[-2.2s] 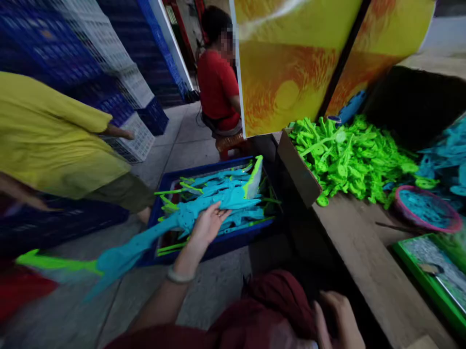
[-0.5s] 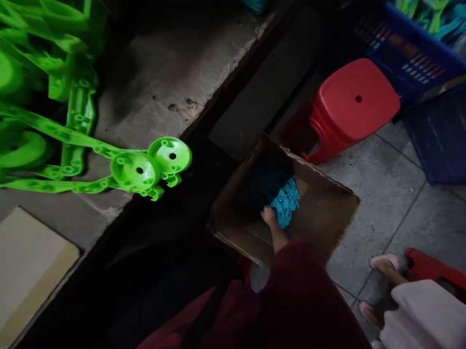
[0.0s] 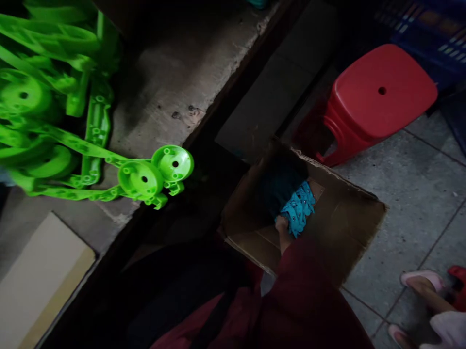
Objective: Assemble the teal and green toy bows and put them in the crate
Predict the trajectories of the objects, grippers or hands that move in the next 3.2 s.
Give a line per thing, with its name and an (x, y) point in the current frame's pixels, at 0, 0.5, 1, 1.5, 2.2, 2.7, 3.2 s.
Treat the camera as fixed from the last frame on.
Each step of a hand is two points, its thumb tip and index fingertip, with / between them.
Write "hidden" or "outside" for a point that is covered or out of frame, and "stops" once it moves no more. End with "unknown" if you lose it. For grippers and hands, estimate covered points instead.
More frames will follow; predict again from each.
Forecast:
teal bow body half: hidden (288, 216) outside hidden hidden outside outside

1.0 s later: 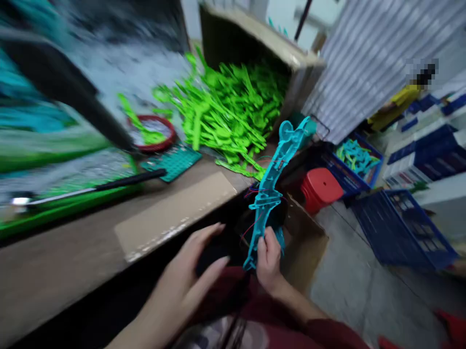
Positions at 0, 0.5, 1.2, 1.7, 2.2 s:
teal bow body half: (267, 199) outside (49, 287) (89, 286) (29, 250)
left hand: (231, 254)/(227, 228) outside (22, 321)/(51, 307) (57, 324)/(72, 308) (13, 270)/(29, 267)
right hand: (260, 240)/(253, 241) (111, 230)/(82, 185) outside outside (195, 175)/(207, 163)

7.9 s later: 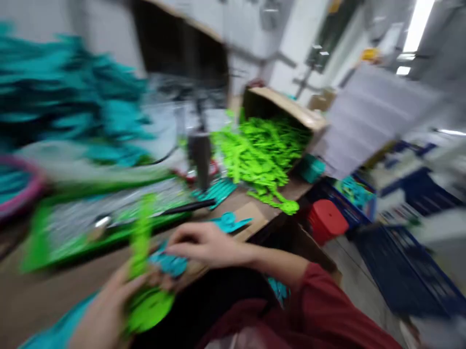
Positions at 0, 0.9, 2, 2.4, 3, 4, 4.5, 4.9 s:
green bow limb half with hollow disc: (143, 260) (148, 269) (139, 280) (145, 280) (63, 292) (138, 285) (139, 262) (137, 266)
left hand: (173, 260)/(179, 262) (155, 282)/(160, 253) (128, 285)/(153, 263) (140, 288)/(161, 265) (60, 291)/(97, 262) (149, 272)/(168, 265) (146, 263)/(159, 242) (144, 271)/(157, 251)
right hand: (157, 248)/(166, 253) (135, 280)/(157, 279) (140, 288)/(155, 289) (148, 291)/(160, 296) (170, 262)/(175, 257) (150, 245)/(154, 253) (144, 251)/(151, 250) (139, 259)/(137, 258)

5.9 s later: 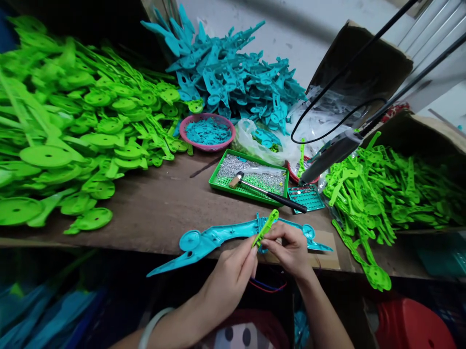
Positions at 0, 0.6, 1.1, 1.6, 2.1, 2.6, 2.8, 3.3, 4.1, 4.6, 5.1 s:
teal bow body half: (258, 231) (258, 231) (263, 230) (272, 231) (272, 231) (273, 232) stops
green bow limb half with hollow disc: (257, 243) (234, 223) (172, 222) (175, 217) (182, 219) (182, 219) (183, 221) (182, 219) (183, 217) stops
left hand: (256, 249)/(263, 257) (238, 197)/(246, 214) (160, 201)/(171, 213) (163, 197)/(173, 206) (177, 200)/(176, 212) (178, 232)/(187, 225) (182, 237)/(192, 231) (185, 233)/(187, 232) (191, 229)/(196, 233) (194, 228)/(193, 235) (193, 235)/(199, 237)
right hand: (261, 242)/(264, 245) (257, 247)/(255, 239) (226, 247)/(224, 254) (219, 239)/(217, 246) (221, 238)/(216, 244) (222, 248)/(217, 245) (221, 248)/(216, 245) (212, 230)/(210, 234) (206, 241)/(207, 246) (211, 246)/(215, 255) (222, 236)/(221, 242)

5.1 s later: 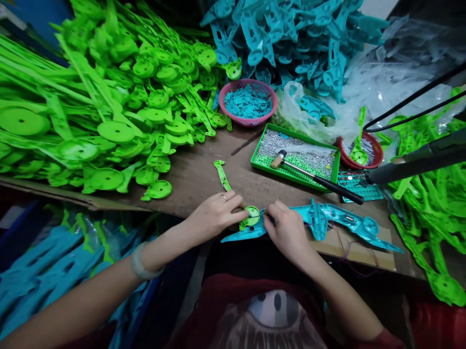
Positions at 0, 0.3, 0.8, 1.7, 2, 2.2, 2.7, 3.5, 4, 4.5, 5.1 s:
translucent plastic blade insert: hidden hidden hidden hidden hidden hidden hidden hidden hidden (322, 249) (204, 205)
left hand: (240, 212)/(246, 214) (259, 224)/(255, 221) (262, 226)/(269, 218) (265, 226)/(273, 214) (272, 225)/(272, 218) (276, 224)/(275, 220) (280, 224)/(280, 219) (282, 210)/(303, 213) (296, 221)/(304, 215) (309, 290)/(315, 254) (190, 189)/(196, 192)
right hand: (267, 215)/(266, 221) (268, 217)/(264, 221) (275, 215)/(274, 220) (291, 216)/(283, 219) (296, 213)/(290, 217) (296, 213)/(290, 217) (308, 220)/(300, 217) outside/(457, 141) (423, 53)/(410, 81) (310, 271)/(312, 249) (231, 206)/(231, 202)

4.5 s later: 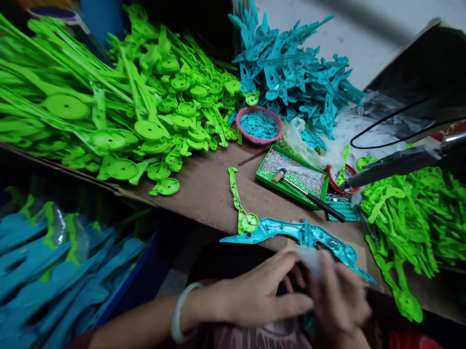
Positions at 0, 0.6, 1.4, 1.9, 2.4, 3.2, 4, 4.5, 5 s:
translucent plastic blade insert: (309, 259) (187, 178) (225, 193) (249, 194) (246, 188) (231, 195) (179, 193) stops
green bow limb cover half: hidden hidden hidden hidden hidden hidden hidden (169, 110) (227, 183)
left hand: (302, 284)/(307, 256) (207, 189)/(208, 193) (200, 237)/(221, 246) (233, 225)/(237, 214) (240, 205)/(230, 210) (233, 169)/(222, 177) (210, 198)/(211, 209) (155, 167)/(184, 163) (233, 189)/(239, 185)
right hand: (301, 272)/(306, 249) (235, 211)/(234, 207) (259, 214)/(266, 194) (226, 248)/(232, 229) (239, 248)/(246, 212) (242, 252)/(239, 221) (177, 81)/(195, 80) (193, 107)/(197, 131) (228, 238)/(235, 210)

